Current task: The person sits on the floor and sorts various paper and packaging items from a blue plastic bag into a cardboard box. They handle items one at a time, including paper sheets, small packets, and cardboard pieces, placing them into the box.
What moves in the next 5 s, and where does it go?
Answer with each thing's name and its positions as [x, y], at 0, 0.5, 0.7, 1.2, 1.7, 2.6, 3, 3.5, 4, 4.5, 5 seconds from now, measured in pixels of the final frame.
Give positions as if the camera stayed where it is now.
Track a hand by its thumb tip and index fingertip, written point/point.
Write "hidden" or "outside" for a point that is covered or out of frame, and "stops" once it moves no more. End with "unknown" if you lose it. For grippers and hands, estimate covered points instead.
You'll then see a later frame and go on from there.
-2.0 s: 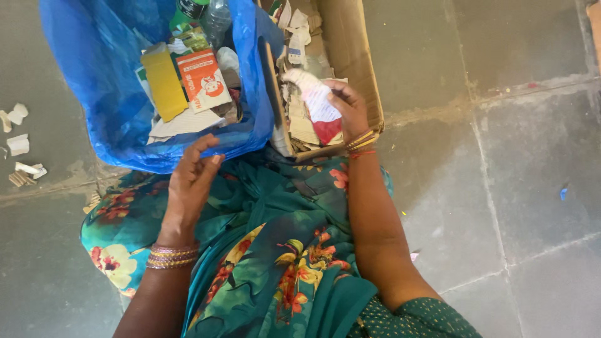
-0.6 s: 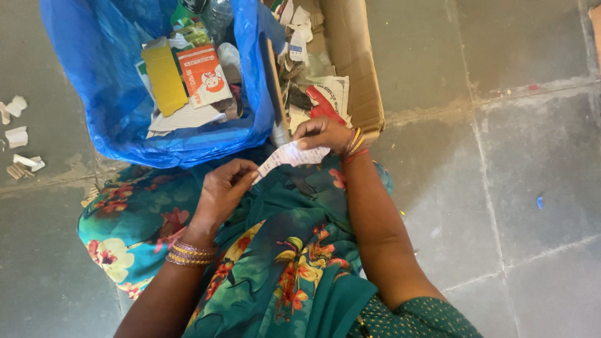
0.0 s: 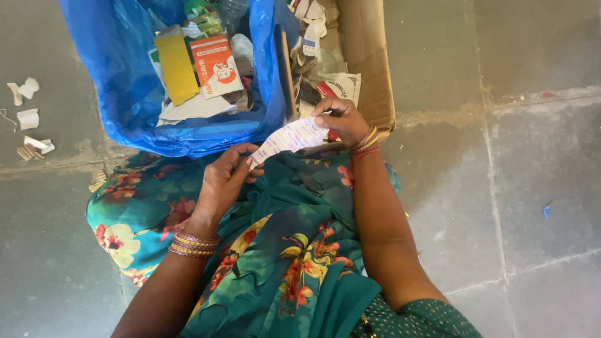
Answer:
torn white paper with writing: [291, 138] [292, 136] [284, 117] [157, 89] [170, 84] stops
white and black paper scrap: [309, 93] [309, 93] [309, 93] [309, 93] [313, 95] [280, 153] [279, 148] [271, 136] [180, 98] [199, 108] [199, 108]
red paper piece: [326, 93] [326, 93] [326, 93] [326, 93] [326, 93] [326, 93] [326, 93] [326, 93] [326, 93] [321, 113] [325, 106]
left hand: [250, 159]/[257, 150] [242, 155]/[249, 145] [234, 152]/[240, 142] [177, 137]/[159, 117] [204, 143]/[201, 127] [262, 159]/[267, 154] [259, 159]/[265, 152] [245, 150]/[250, 141] [165, 126]/[163, 118] [187, 130]/[175, 110] [204, 138]/[201, 122]
right hand: [317, 122]/[315, 114] [320, 119]/[318, 113] [331, 104]/[327, 98] [310, 118]/[304, 106] [311, 106]/[310, 96] [296, 155]/[281, 138] [298, 143]/[291, 134] [322, 105]/[320, 98] [346, 105]/[348, 97] [331, 127]/[341, 98] [340, 105]/[337, 101]

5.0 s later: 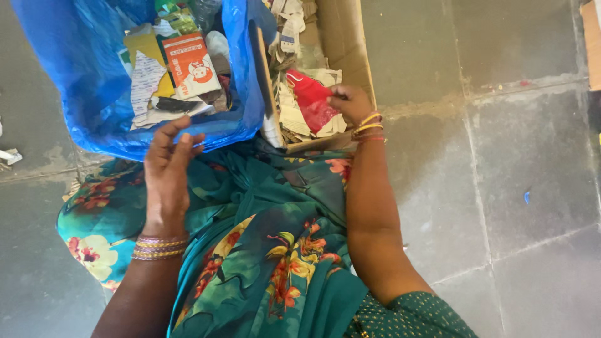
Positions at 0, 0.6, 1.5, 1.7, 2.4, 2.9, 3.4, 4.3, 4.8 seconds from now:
red paper piece: [313, 101] [287, 164] [278, 142] [280, 139] [279, 135] [272, 129] [248, 115] [175, 70] [175, 70]
left hand: [187, 138]/[185, 121] [256, 167]/[258, 154] [251, 164]/[259, 158] [251, 164]/[259, 158] [241, 159]/[251, 154] [232, 154]/[240, 148] [212, 147]/[217, 141] [162, 130]/[143, 109] [163, 134]/[144, 113]
right hand: [328, 101]/[326, 96] [293, 139]/[280, 129] [305, 121]/[303, 124] [308, 116]/[306, 120] [317, 129]/[317, 124] [316, 125]/[304, 118] [328, 105]/[319, 90] [321, 86]/[320, 67] [328, 81]/[327, 69]

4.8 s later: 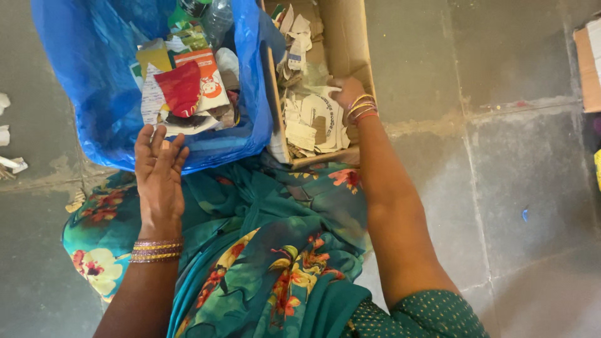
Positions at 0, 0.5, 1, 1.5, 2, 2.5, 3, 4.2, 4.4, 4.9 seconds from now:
clear plastic wrapper: [316, 75] [316, 75] [316, 75] [318, 88] [314, 121] [280, 142] [280, 161] [280, 161] [273, 158] [166, 100]
left hand: [168, 146]/[150, 125] [173, 148]/[160, 128] [171, 147]/[162, 127] [172, 147]/[166, 130] [236, 158]/[234, 138] [262, 158]/[265, 143] [266, 168]/[267, 162] [260, 168]/[265, 159] [247, 163]/[253, 152] [164, 138]/[141, 117]
right hand: [329, 96]/[328, 84] [334, 91]/[337, 78] [333, 109]/[323, 102] [332, 107]/[331, 103] [336, 118]/[337, 106] [296, 152]/[289, 122] [290, 152]/[286, 147] [302, 144]/[296, 141] [299, 144]/[295, 142] [340, 101]/[339, 98]

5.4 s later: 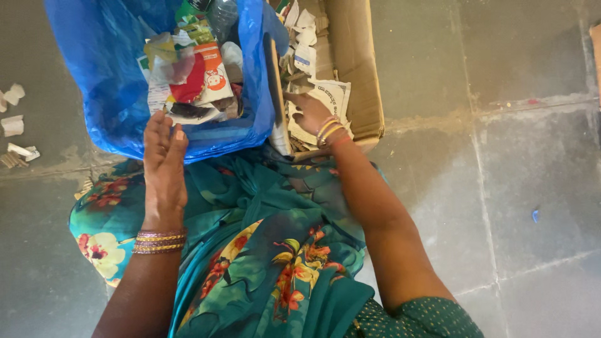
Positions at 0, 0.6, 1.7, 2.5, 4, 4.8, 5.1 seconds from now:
green and white Arokya milk pouch: [297, 87] [307, 106] [276, 146] [257, 127] [174, 55] stops
small white torn scrap: hidden hidden hidden hidden hidden [303, 110] [289, 134]
translucent plastic strip: hidden hidden hidden hidden hidden [321, 125] [312, 148]
left hand: [181, 137]/[161, 112] [187, 139]/[169, 115] [258, 163]/[260, 152] [241, 156]/[229, 133] [194, 143]/[168, 117] [221, 149]/[219, 135] [274, 167]/[260, 132]
right hand: [296, 117]/[286, 95] [314, 94]/[317, 85] [307, 113]/[292, 97] [291, 131]/[281, 114] [301, 117]/[298, 111] [322, 107]/[317, 99] [325, 128]/[320, 123]

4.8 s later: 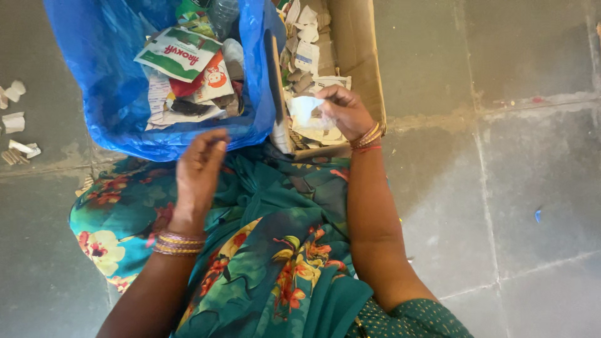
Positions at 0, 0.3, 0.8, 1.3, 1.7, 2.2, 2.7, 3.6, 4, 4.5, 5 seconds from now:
small white torn scrap: [306, 111] [292, 134] [285, 150] [179, 100] [211, 77] stops
translucent plastic strip: [324, 125] [315, 148] [316, 154] [325, 143] [296, 146] [293, 152] [283, 153] [180, 115] [191, 109] stops
brown cardboard scrap: hidden [308, 102] [308, 102] [308, 102] [308, 102] [308, 102] [308, 102] [308, 102] [307, 105] [307, 113] [297, 131]
left hand: [225, 148]/[222, 134] [277, 167]/[263, 132] [266, 158]/[268, 153] [176, 127]/[155, 106] [285, 164]/[279, 135] [279, 166]/[282, 163] [270, 159]/[273, 157] [183, 132]/[154, 111] [192, 136]/[165, 112] [198, 139]/[186, 118] [263, 165]/[266, 156]
right hand: [324, 107]/[320, 99] [328, 128]/[322, 123] [323, 135]/[318, 131] [339, 118]/[334, 113] [311, 135]/[304, 123] [309, 120]/[305, 108] [305, 120]/[302, 110] [312, 109]/[312, 97] [301, 130]/[301, 99] [306, 116]/[300, 106] [293, 119]/[287, 100]

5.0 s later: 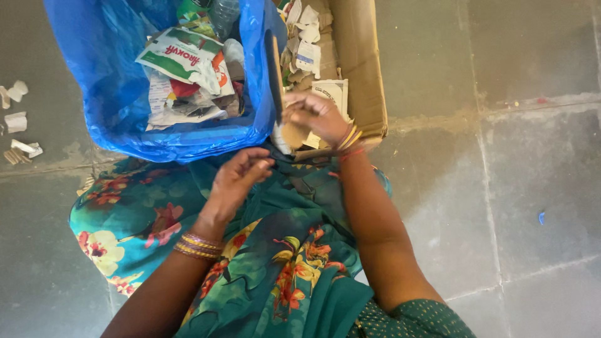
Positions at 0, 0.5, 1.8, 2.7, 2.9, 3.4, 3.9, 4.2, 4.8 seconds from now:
brown cardboard scrap: [295, 130] [268, 155] [189, 78] [219, 60] stops
small white card: hidden hidden hidden [306, 102] [299, 95] [275, 148] [270, 146] [274, 153] [269, 148]
left hand: [263, 164]/[266, 155] [258, 163]/[262, 162] [211, 140]/[192, 118] [222, 146]/[218, 128] [232, 150]/[235, 139] [261, 163]/[261, 148] [253, 164]/[257, 146] [253, 164]/[258, 147] [255, 161]/[256, 152]
right hand: [293, 118]/[286, 99] [273, 154]/[263, 144] [293, 145]/[286, 132] [311, 106]/[315, 94] [311, 102]/[310, 90] [286, 140]/[280, 135] [291, 140]/[283, 134] [291, 144]/[282, 136] [288, 135]/[282, 134]

